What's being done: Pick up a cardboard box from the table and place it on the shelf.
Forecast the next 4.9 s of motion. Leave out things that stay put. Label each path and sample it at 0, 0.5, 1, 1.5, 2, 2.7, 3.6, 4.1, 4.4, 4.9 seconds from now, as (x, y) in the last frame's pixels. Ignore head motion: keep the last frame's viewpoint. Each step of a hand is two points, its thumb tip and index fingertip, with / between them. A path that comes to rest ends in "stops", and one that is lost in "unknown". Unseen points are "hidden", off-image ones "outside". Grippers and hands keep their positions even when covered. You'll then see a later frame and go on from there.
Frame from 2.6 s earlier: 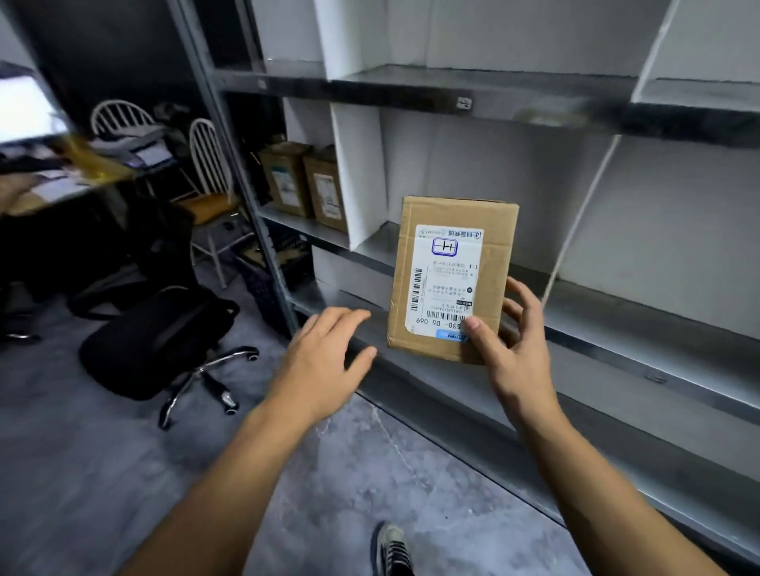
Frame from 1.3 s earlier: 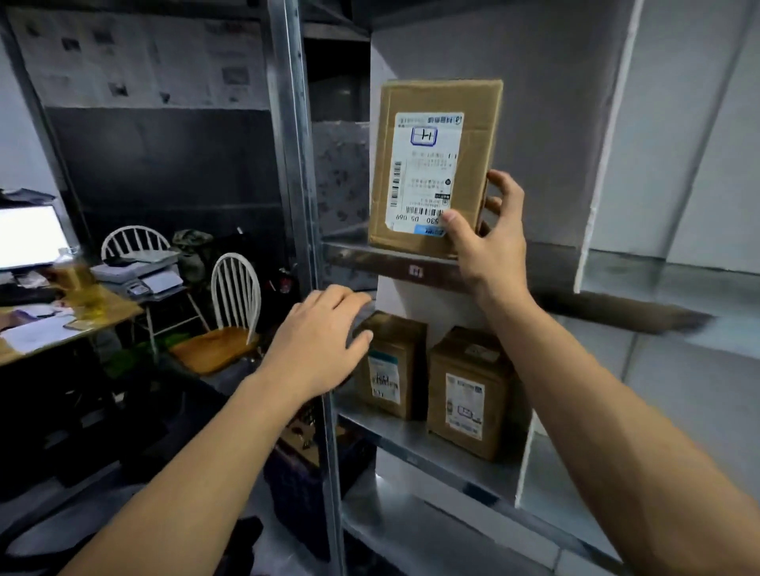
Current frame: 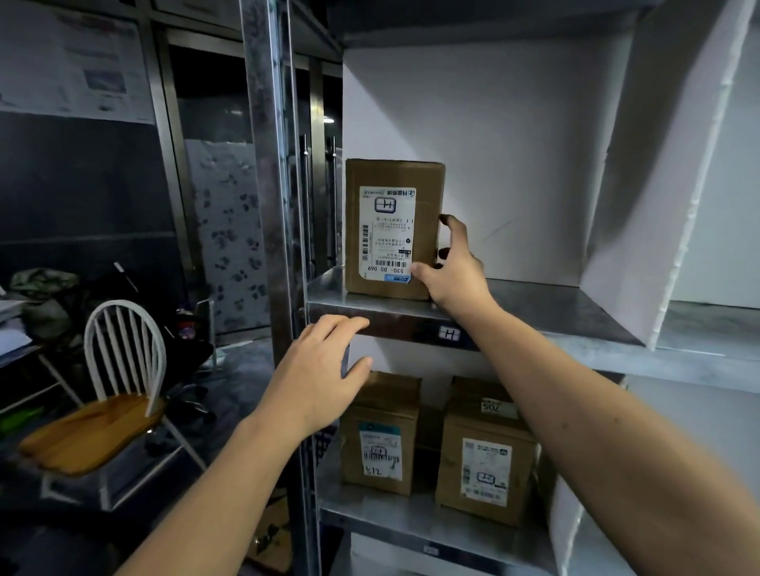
left hand: (368, 354)/(365, 313) (418, 383)/(414, 340) (745, 536)/(731, 472) outside unknown
right hand: (414, 262)/(445, 214) (469, 296)/(479, 261) outside unknown

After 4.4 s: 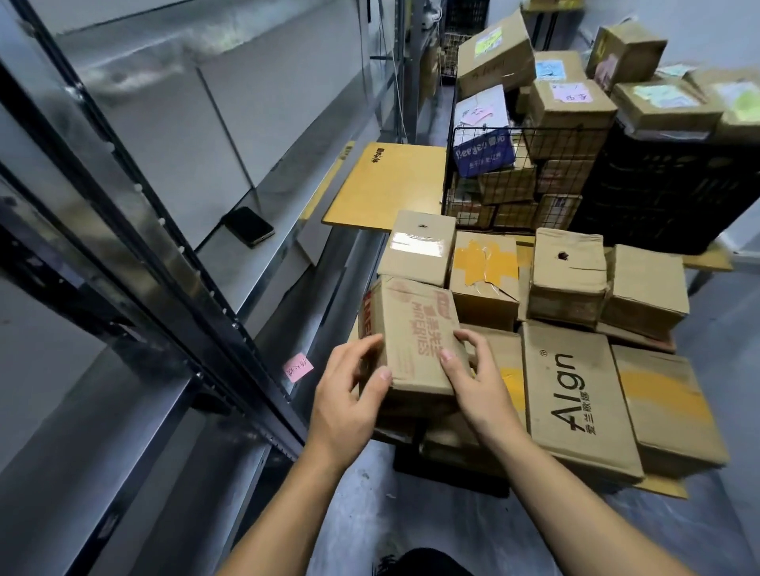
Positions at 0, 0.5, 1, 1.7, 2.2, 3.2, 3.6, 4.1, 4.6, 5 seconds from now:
cardboard box with red MEI'S print: (410, 342) (443, 342) (470, 327) (444, 318) (455, 337) outside hidden hidden hidden hidden
left hand: (387, 368)/(382, 337) (424, 383)/(404, 341) (449, 372)/(425, 328) (427, 358)/(395, 316) (427, 385)/(391, 347) unknown
right hand: (439, 348)/(448, 331) (494, 364)/(487, 342) (482, 350)/(501, 309) (497, 336)/(505, 303) (509, 362)/(488, 337) outside unknown

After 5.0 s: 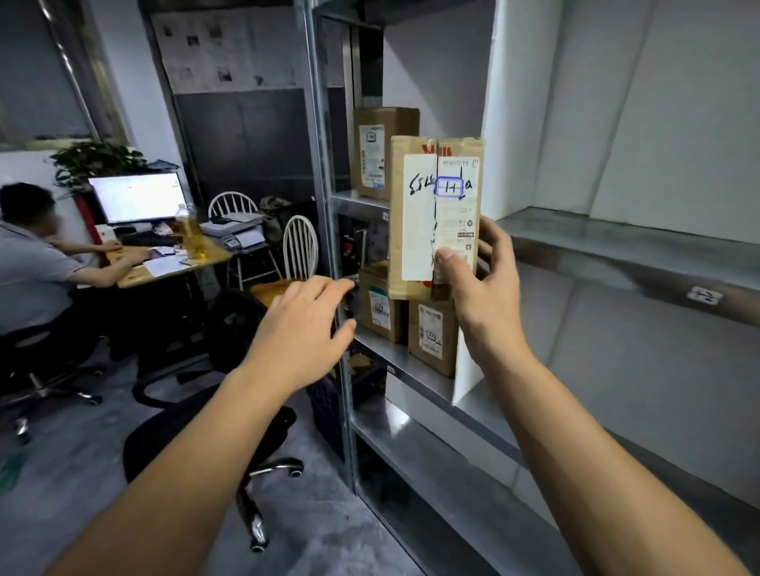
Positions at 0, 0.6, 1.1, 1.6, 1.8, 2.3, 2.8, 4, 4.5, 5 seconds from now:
cardboard box with red MEI'S print: (435, 219) (418, 142) (425, 163) (434, 164) (434, 162) (434, 162) hidden hidden hidden hidden
left hand: (353, 317)/(350, 276) (356, 228)/(361, 201) (366, 212)/(374, 188) (367, 218)/(376, 194) (368, 225)/(377, 200) (446, 281)/(462, 258) outside unknown
right hand: (444, 248)/(472, 217) (407, 159)/(441, 135) (414, 177)/(449, 151) (422, 178)/(455, 155) (421, 179)/(453, 152) (498, 273)/(522, 262) outside unknown

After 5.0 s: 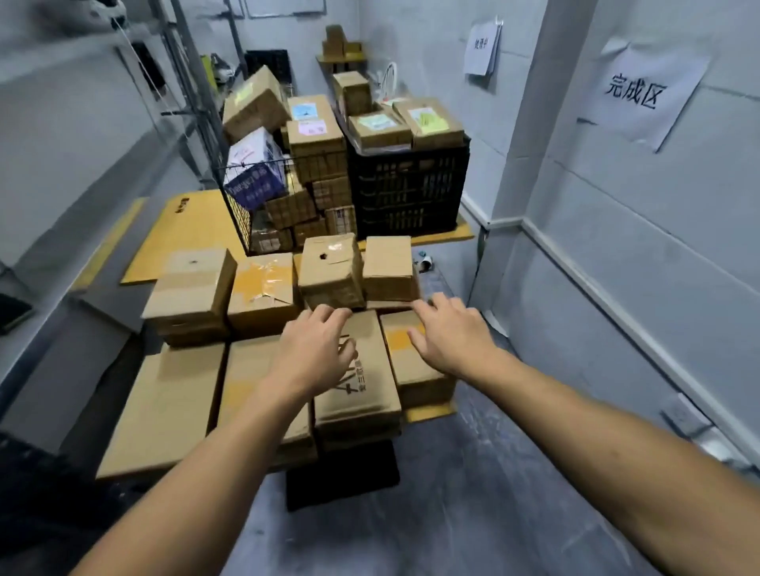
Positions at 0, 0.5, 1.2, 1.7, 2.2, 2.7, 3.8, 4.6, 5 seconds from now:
small cardboard box with yellow-cornered 2-4 label: (389, 267) (389, 267) (392, 262) (412, 249) (428, 250) (425, 255) (257, 430) hidden hidden
left hand: (356, 335)/(351, 303) (364, 263)/(362, 241) (379, 266)/(374, 249) (404, 252)/(392, 236) (441, 267)/(425, 242) (425, 271)/(404, 251) (293, 479)/(238, 462) unknown
right hand: (408, 329)/(415, 307) (393, 276)/(401, 263) (401, 269)/(406, 255) (433, 259)/(431, 243) (449, 249)/(445, 246) (456, 267)/(451, 254) (306, 438)/(283, 392) unknown

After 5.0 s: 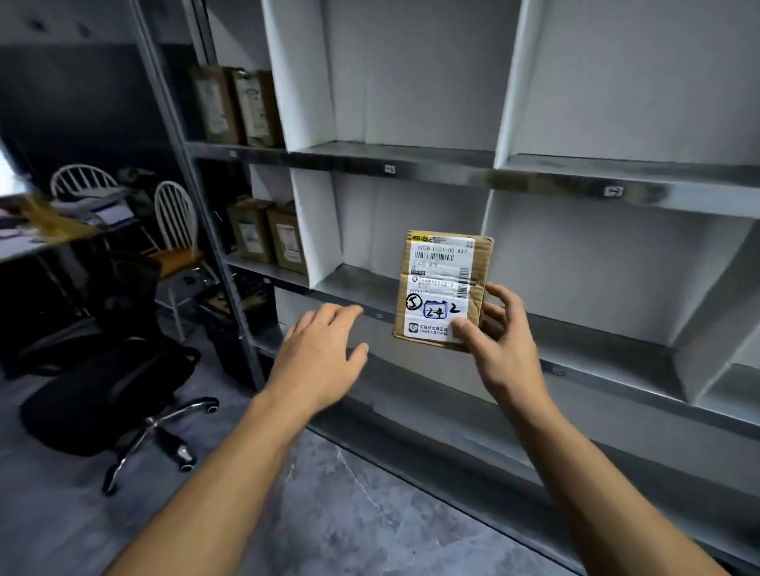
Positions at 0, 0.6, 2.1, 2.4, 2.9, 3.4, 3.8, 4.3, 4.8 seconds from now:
small cardboard box with yellow-cornered 2-4 label: (443, 290) (357, 191) outside outside outside outside outside outside outside
left hand: (366, 336)/(359, 298) (302, 237)/(300, 214) (639, 397)/(673, 376) (731, 424)/outside outside outside outside outside outside
right hand: (456, 317)/(481, 284) (364, 211)/(385, 186) outside outside outside outside outside outside outside

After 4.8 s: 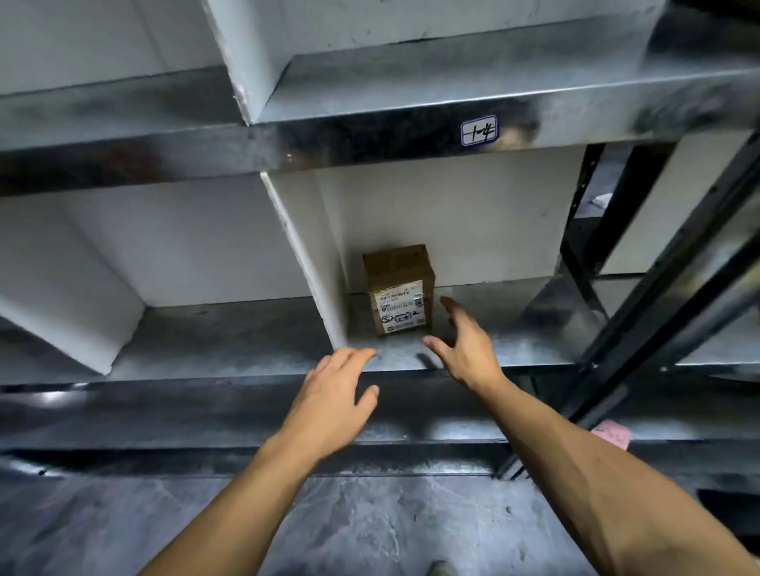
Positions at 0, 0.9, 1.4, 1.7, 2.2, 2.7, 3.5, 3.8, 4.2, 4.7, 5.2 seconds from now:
left hand: (376, 381)/(376, 343) outside outside unknown
right hand: (425, 338)/(442, 300) outside unknown

